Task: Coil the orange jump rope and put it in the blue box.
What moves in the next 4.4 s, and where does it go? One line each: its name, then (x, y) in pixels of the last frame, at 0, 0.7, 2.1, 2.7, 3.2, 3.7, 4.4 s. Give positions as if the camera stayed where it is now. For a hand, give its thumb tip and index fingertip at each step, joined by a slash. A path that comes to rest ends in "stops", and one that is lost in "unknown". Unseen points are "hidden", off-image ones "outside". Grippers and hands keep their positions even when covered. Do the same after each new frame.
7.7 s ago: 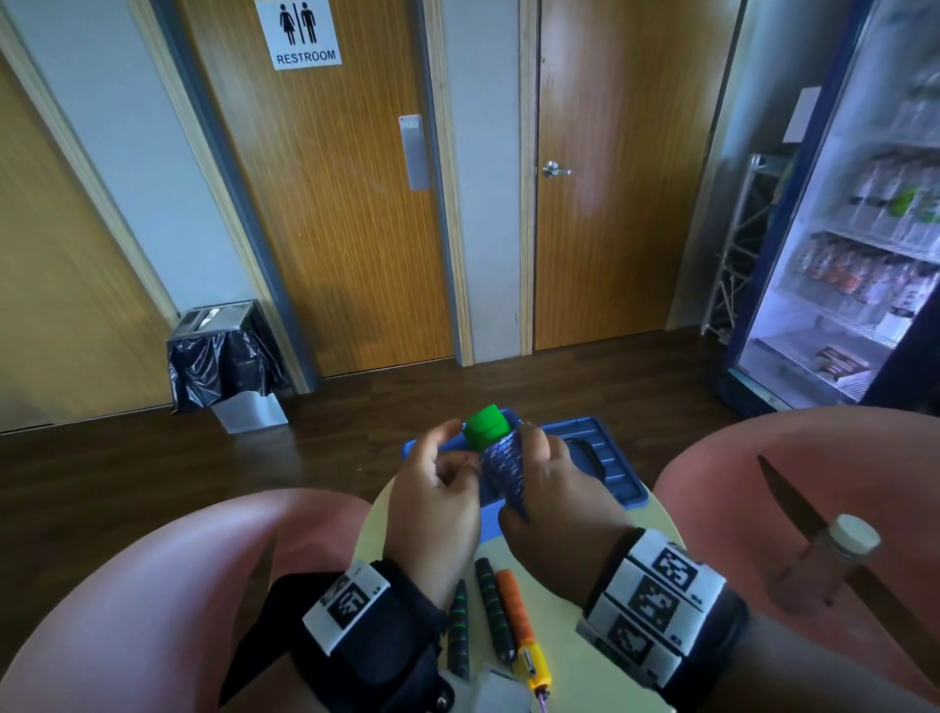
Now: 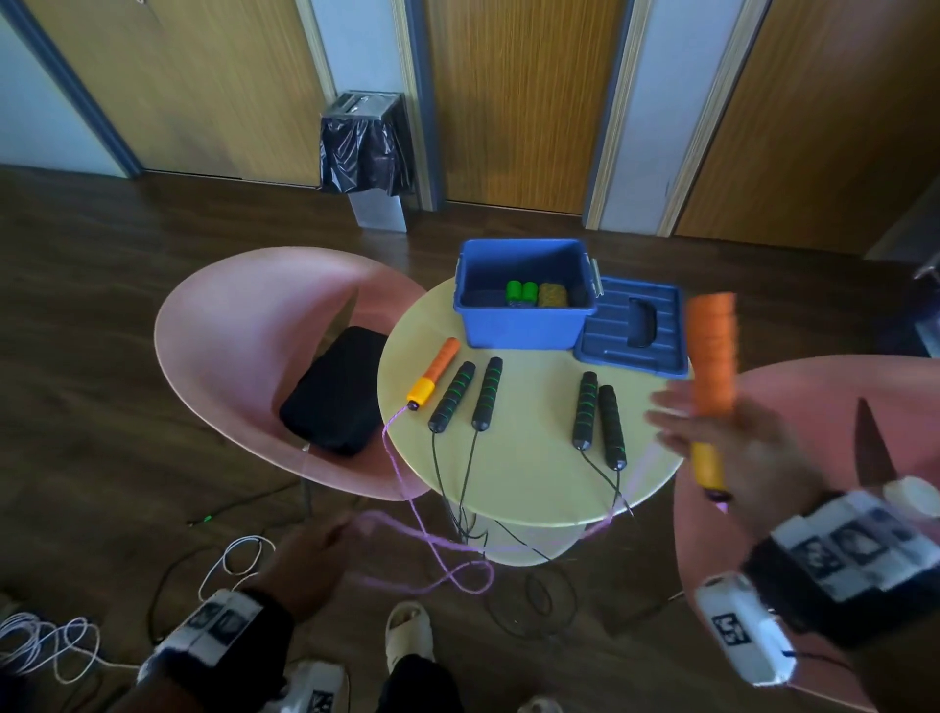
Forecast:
orange-handled jump rope with pink cord: (712, 397) (608, 438) (385, 528) (462, 540) (528, 562) (594, 483) (659, 428)
left hand: (375, 518)/(380, 537) (382, 525)/(369, 542) (372, 550)/(366, 539) (442, 547)/(444, 546) (435, 545)/(444, 536) (510, 549)/(517, 546) (451, 496)/(435, 519)
right hand: (655, 406)/(662, 391) (596, 487)/(579, 470) (509, 591)/(507, 589) (481, 547)/(483, 545) (535, 552)/(538, 585) (650, 467)/(632, 460) (660, 356)/(642, 368)

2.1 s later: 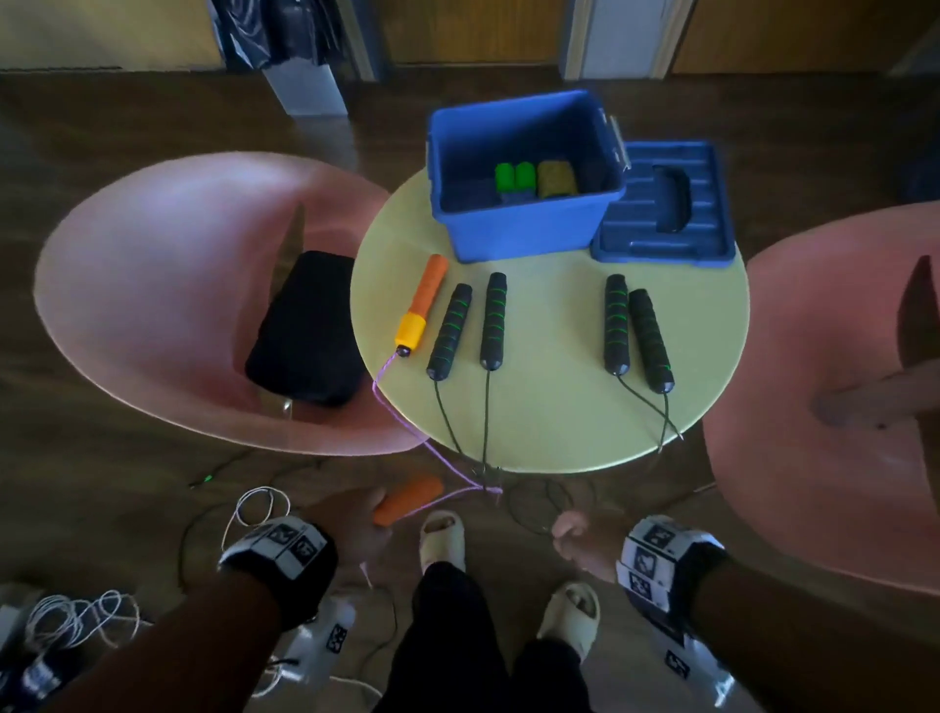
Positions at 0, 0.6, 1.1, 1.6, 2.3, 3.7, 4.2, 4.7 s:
orange-handled jump rope with pink cord: (399, 503) (488, 489) (569, 509) (687, 461) (814, 391) (791, 599) (836, 470) (623, 516)
left hand: (391, 532)/(380, 519) (467, 502)/(468, 496) (460, 505)/(467, 491) (562, 528)/(568, 518) (481, 483)/(466, 515) (765, 444)/(739, 481) (621, 576)/(616, 576) (552, 572)/(555, 512)
right hand: (556, 551)/(552, 546) (510, 495)/(511, 490) (578, 501)/(584, 532) (882, 510)/(781, 452) (903, 296)/(847, 318) (675, 555)/(679, 552) outside/(914, 574) (571, 596)/(589, 581)

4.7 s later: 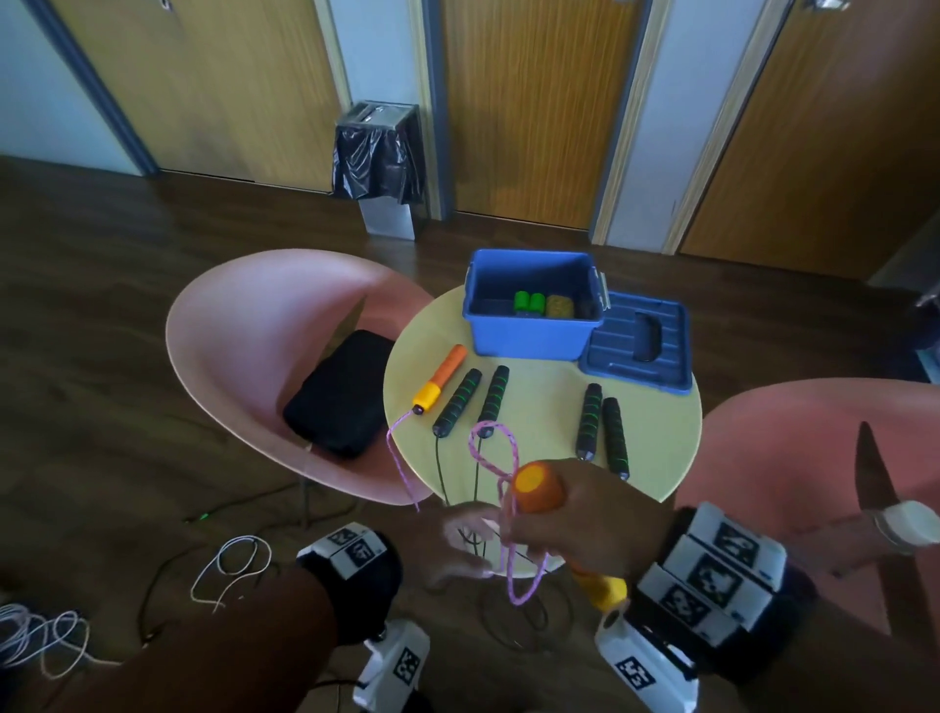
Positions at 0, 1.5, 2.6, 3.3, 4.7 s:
orange-handled jump rope with pink cord: (546, 515) (486, 412) (544, 381) (560, 449) (707, 391)
left hand: (495, 572)/(506, 529) (428, 402)/(425, 380) (527, 402)/(527, 352) (568, 443)/(571, 398) (614, 404)/(630, 455)
right hand: (494, 524)/(508, 524) (454, 329)/(463, 367) (607, 348)/(604, 364) (579, 484)/(585, 430) (669, 417)/(630, 401)

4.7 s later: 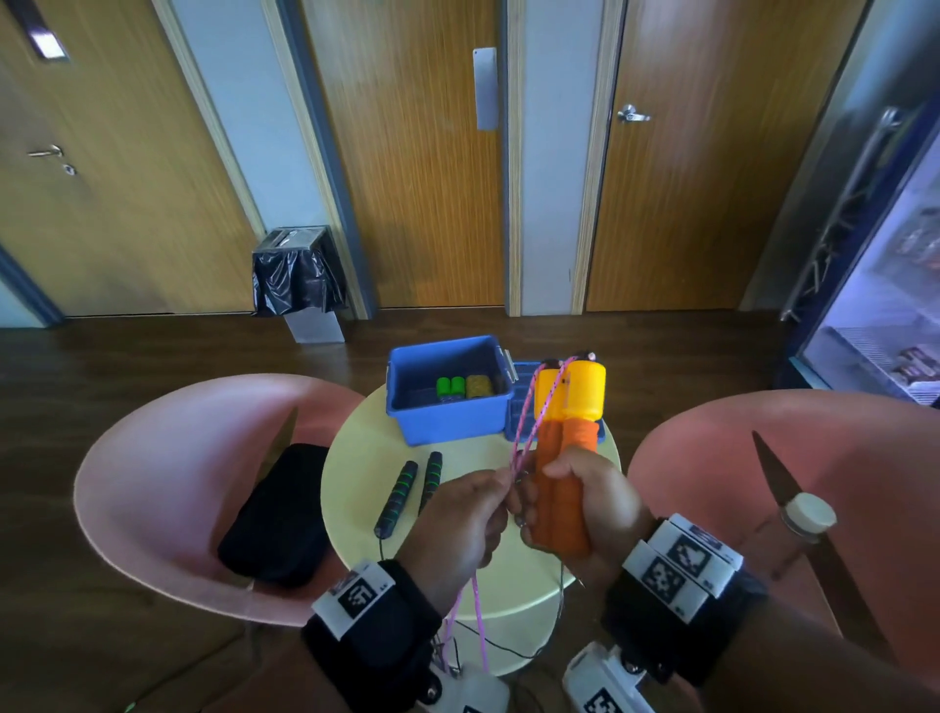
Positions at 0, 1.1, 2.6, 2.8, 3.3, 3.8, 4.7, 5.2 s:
orange-handled jump rope with pink cord: (566, 448) (570, 438) (547, 458) (558, 443) (527, 496) (511, 544) (495, 514) (475, 456)
left hand: (501, 475)/(515, 518) (514, 474)/(532, 513) (503, 510)/(460, 527) (497, 498)/(456, 526) (496, 465)/(475, 474) (492, 476)/(493, 480) (484, 457)/(486, 458) (477, 469)/(463, 490)
right hand: (538, 477)/(515, 468) (537, 468)/(536, 478) (582, 479)/(577, 462) (585, 469)/(583, 454) (563, 495)/(560, 469) (538, 538)/(523, 498) (514, 522)/(508, 492) (487, 483)/(500, 463)

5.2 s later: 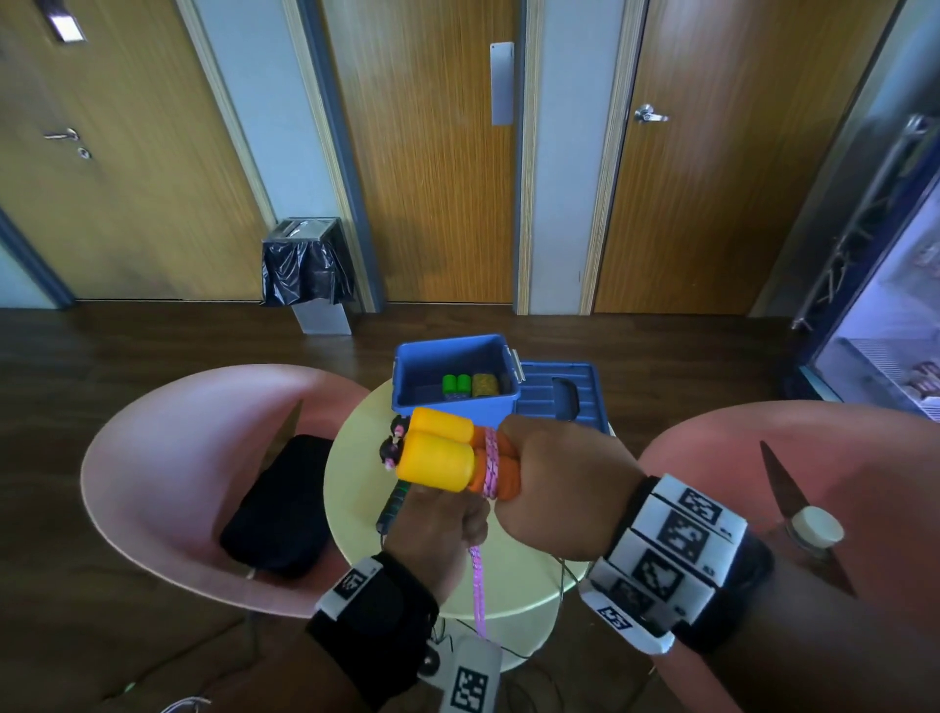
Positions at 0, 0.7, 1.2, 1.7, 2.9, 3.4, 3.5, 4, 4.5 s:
orange-handled jump rope with pink cord: (482, 460) (512, 421) (514, 473) (511, 542) (498, 431) (485, 422) (482, 422) (486, 405) (492, 414)
left hand: (483, 472)/(468, 493) (518, 502)/(529, 532) (528, 529)/(510, 552) (515, 518)/(505, 518) (504, 422)/(507, 436) (490, 457)/(510, 482) (488, 449)/(493, 491) (482, 437)/(504, 482) (492, 473)/(502, 500)
right hand: (493, 488)/(507, 468) (534, 430)/(545, 422) (555, 489)/(551, 477) (551, 539)/(539, 506) (499, 447)/(514, 414) (490, 441)/(510, 408) (485, 457)/(507, 404) (505, 454)/(522, 423) (530, 447)/(537, 419)

